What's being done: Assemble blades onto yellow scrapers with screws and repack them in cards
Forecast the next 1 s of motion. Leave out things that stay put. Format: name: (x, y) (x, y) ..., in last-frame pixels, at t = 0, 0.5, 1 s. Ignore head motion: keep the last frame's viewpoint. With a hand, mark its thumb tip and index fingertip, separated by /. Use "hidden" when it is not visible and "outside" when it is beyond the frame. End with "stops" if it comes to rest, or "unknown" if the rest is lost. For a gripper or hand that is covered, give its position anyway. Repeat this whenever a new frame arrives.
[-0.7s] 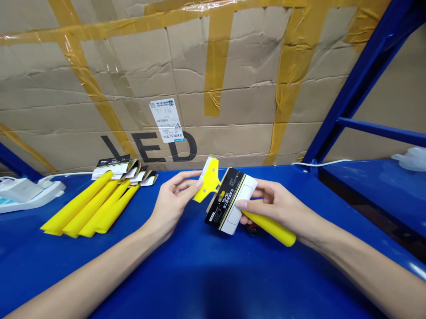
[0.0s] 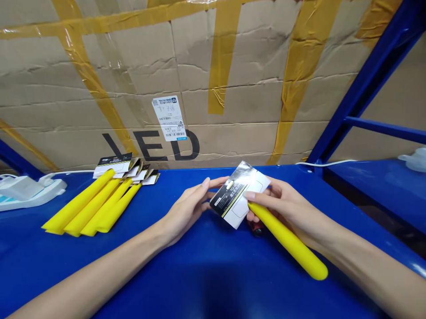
black and white packaging card: (239, 194) (261, 168) (263, 170)
yellow scraper handle: (288, 240) (233, 212) (229, 199)
left hand: (211, 178)/(232, 178) (226, 190)/(230, 183) (236, 212)/(234, 192)
right hand: (244, 195)/(237, 185) (257, 176)/(258, 170) (261, 172)/(255, 171)

